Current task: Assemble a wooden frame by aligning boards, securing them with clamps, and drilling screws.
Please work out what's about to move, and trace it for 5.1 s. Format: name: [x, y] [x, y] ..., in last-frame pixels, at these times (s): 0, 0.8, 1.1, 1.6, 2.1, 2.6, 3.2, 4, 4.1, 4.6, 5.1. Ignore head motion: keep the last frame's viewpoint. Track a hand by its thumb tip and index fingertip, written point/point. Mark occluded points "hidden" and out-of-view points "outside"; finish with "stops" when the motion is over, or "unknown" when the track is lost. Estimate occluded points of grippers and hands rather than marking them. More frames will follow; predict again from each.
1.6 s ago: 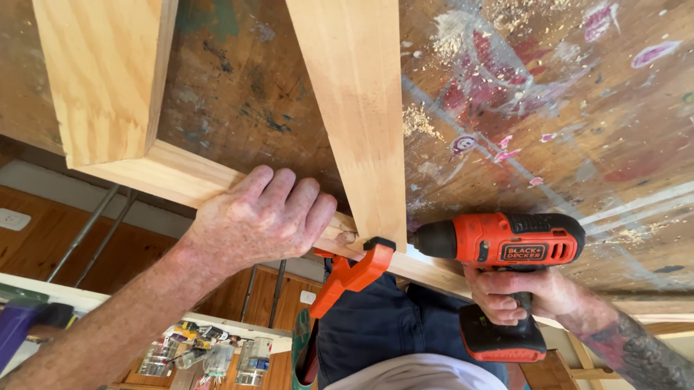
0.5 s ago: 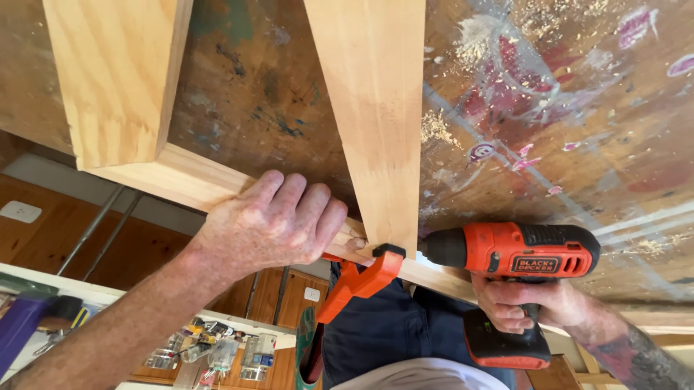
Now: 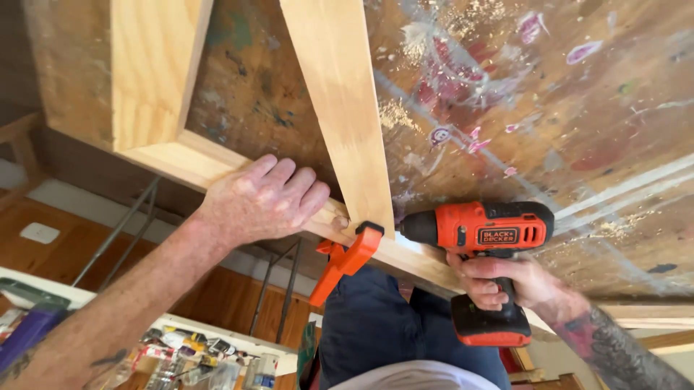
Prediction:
orange and black cordless drill: [486, 231] [527, 234] [661, 308] [690, 342] [631, 305] [644, 258] [640, 286] outside outside outside outside
thin twist drill bit: hidden [446, 247] [666, 353] hidden hidden outside hidden hidden hidden hidden hidden
left hand: [316, 184]/[300, 194] [316, 187]/[296, 195] [335, 252]/[313, 196] outside outside outside/[689, 186] outside outside outside outside outside
right hand: [469, 265]/[475, 273] [516, 268]/[509, 279] [621, 338]/[575, 317] [633, 323]/[682, 268] [636, 302]/[688, 265] [663, 280]/outside [603, 262]/[664, 230] outside outside outside outside

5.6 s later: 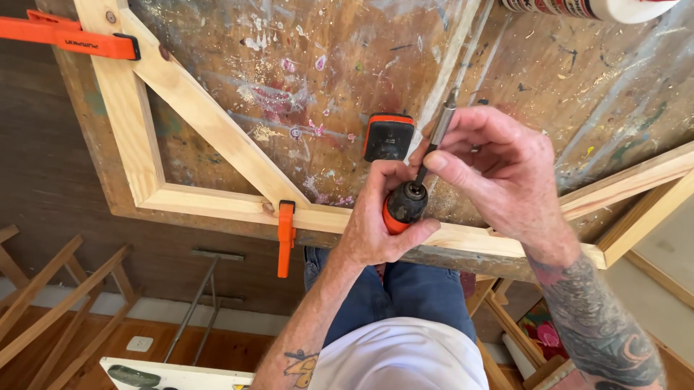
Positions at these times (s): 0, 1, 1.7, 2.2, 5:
orange and black cordless drill: [401, 208] [403, 214] [383, 242] outside hidden
silver and black screwdriver bit holder: [438, 134] [434, 150] [325, 107] [198, 15] hidden
left hand: [433, 225]/[408, 179] [405, 209]/[417, 182] [397, 186]/[376, 214] [115, 102]/[68, 77] [178, 117]/[180, 84]
right hand: [429, 166]/[442, 134] [440, 168]/[438, 152] [359, 194]/[355, 168] [287, 33]/[291, 52] unknown

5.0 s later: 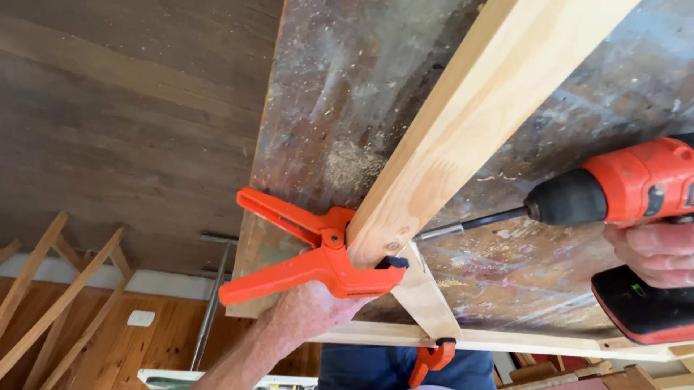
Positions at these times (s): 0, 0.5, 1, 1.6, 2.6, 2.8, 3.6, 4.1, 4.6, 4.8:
orange and black cordless drill: hidden hidden [651, 318] [587, 308] [587, 304] [586, 303] [590, 296] [582, 287] [600, 329] [606, 328]
silver and black screwdriver bit holder: hidden hidden [506, 299] [483, 306] [483, 303] [482, 302] [479, 298] [475, 296] [486, 313] [482, 310]
left hand: [392, 283]/[378, 223] [390, 304]/[370, 279] [330, 283]/[293, 292] [409, 325]/[411, 305] [418, 329]/[393, 308] [418, 327]/[397, 307] [419, 319]/[397, 314] [423, 320]/[397, 317] [422, 322]/[396, 315] [427, 319]/[400, 318]

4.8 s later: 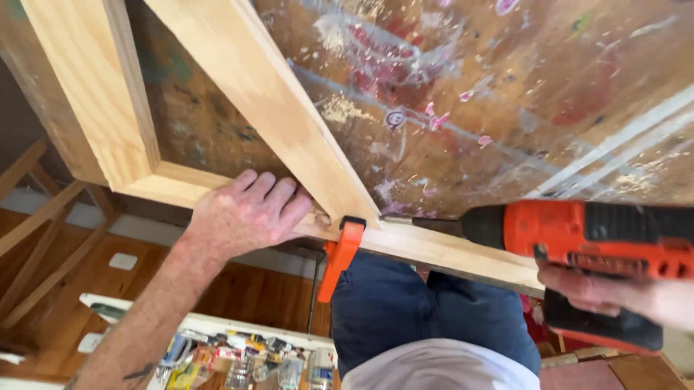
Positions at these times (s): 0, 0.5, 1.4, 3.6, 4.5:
orange and black cordless drill: [591, 241] [587, 224] [586, 200] [629, 281] [683, 280]
silver and black screwdriver bit holder: [418, 221] [411, 219] [423, 211] [687, 114] outside
right hand: [545, 273]/[586, 300] [546, 268]/[564, 277] [558, 244]/[538, 231] [635, 242]/[633, 205] [556, 221]/[594, 179]

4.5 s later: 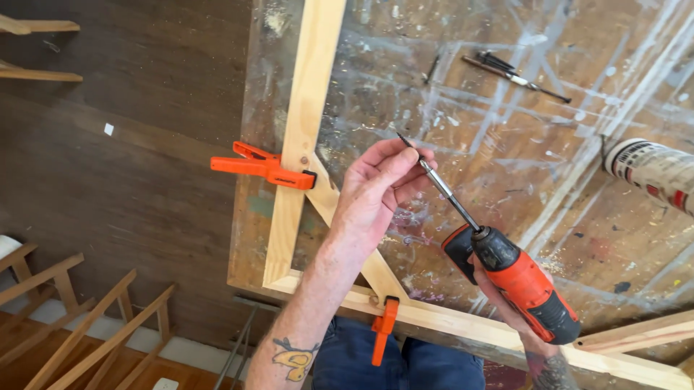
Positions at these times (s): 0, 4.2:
orange and black cordless drill: [520, 284] [558, 195]
silver and black screwdriver bit holder: [448, 195] [466, 188]
black screw: [408, 144] [329, 166]
left hand: [410, 158]/[414, 147] [287, 214]/[273, 209]
right hand: [478, 269]/[483, 252] [576, 228]/[552, 234]

